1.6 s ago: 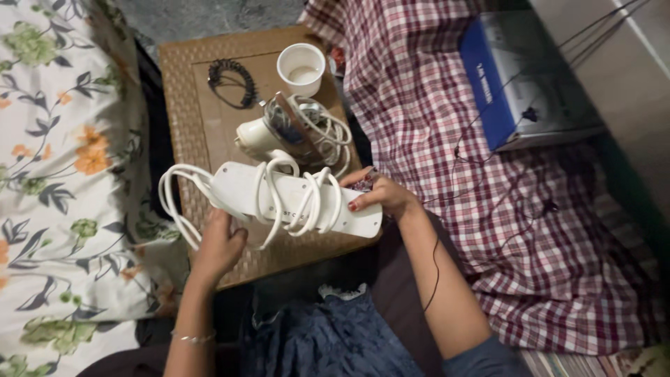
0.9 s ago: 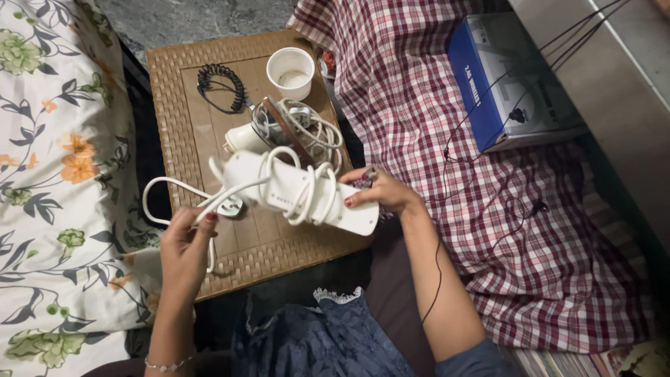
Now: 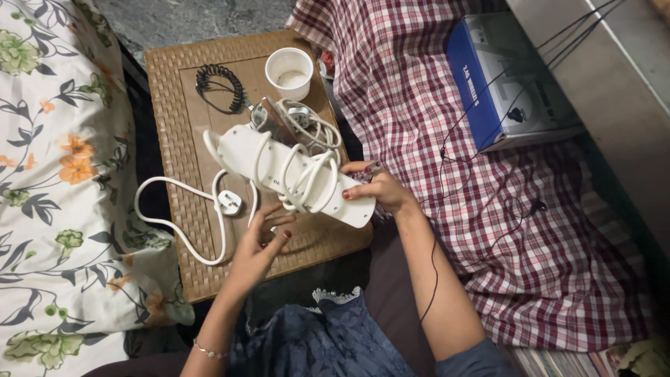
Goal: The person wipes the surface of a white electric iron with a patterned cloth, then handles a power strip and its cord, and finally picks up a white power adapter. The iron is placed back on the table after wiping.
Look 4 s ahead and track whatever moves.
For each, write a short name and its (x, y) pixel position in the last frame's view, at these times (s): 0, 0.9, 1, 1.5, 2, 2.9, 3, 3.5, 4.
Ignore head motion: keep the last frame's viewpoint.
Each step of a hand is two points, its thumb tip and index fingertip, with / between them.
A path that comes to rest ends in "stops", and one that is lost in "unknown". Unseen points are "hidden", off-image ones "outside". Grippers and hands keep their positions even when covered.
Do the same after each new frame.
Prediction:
white power strip with cord: (295, 176) (291, 194) (287, 199) (288, 189) (297, 207) (300, 190) (296, 193) (298, 191) (291, 187)
left hand: (287, 231)/(283, 205) (288, 241)/(276, 210) (294, 245)/(285, 216) (297, 230)/(297, 222) (217, 206)/(217, 216) (258, 214)/(243, 199) (258, 215)/(236, 192) (242, 201)/(244, 212) (289, 220)/(290, 211)
right hand: (348, 195)/(338, 180) (345, 209)/(334, 191) (344, 214)/(332, 194) (341, 206)/(331, 186) (350, 219)/(337, 198) (355, 203)/(343, 187) (354, 204)/(341, 189) (348, 204)/(338, 187) (338, 204)/(331, 186)

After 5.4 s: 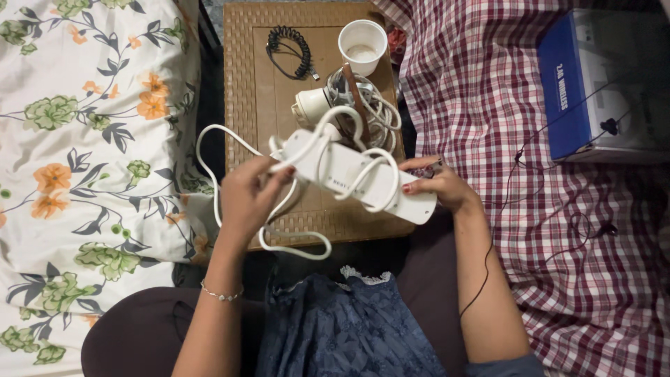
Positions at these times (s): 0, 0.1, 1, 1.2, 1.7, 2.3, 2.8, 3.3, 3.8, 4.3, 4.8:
white power strip with cord: (358, 177) (358, 190) (345, 153) (348, 147) (345, 154) (346, 161) (344, 152) (362, 132) (363, 134) (361, 178) (382, 135)
left hand: (290, 169)/(283, 163) (267, 159)/(261, 150) (327, 186)/(307, 149) (287, 170)/(288, 151) (314, 177)/(306, 167) (306, 177)/(309, 165) (321, 179)/(319, 170) (319, 184)/(315, 152) (328, 185)/(314, 177) (252, 157)/(246, 144) (287, 173)/(272, 139)
right hand: (410, 192)/(396, 176) (413, 198)/(397, 181) (407, 181)/(389, 166) (404, 176)/(392, 162) (399, 180)/(386, 168) (392, 183)/(386, 165) (391, 177)/(389, 157) (420, 166)/(412, 146) (422, 165)/(411, 147) (428, 185)/(411, 170) (441, 169)/(426, 150)

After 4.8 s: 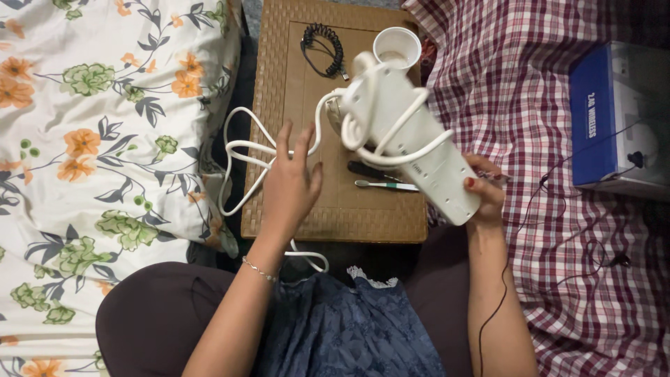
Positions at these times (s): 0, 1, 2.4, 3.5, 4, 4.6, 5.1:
white power strip with cord: (412, 142) (375, 176) (400, 167) (466, 131) (408, 143) (396, 143) (441, 147)
left hand: (317, 167)/(309, 132) (313, 175)/(316, 168) (343, 169)/(331, 175) (324, 181)/(316, 181) (360, 187)/(346, 148) (329, 166)/(342, 175) (163, 132)/(179, 136)
right hand: (468, 182)/(454, 162) (447, 199)/(432, 179) (433, 211)/(428, 199) (479, 203)/(472, 189) (431, 200)/(429, 185) (423, 184)/(428, 169) (464, 190)/(469, 171)

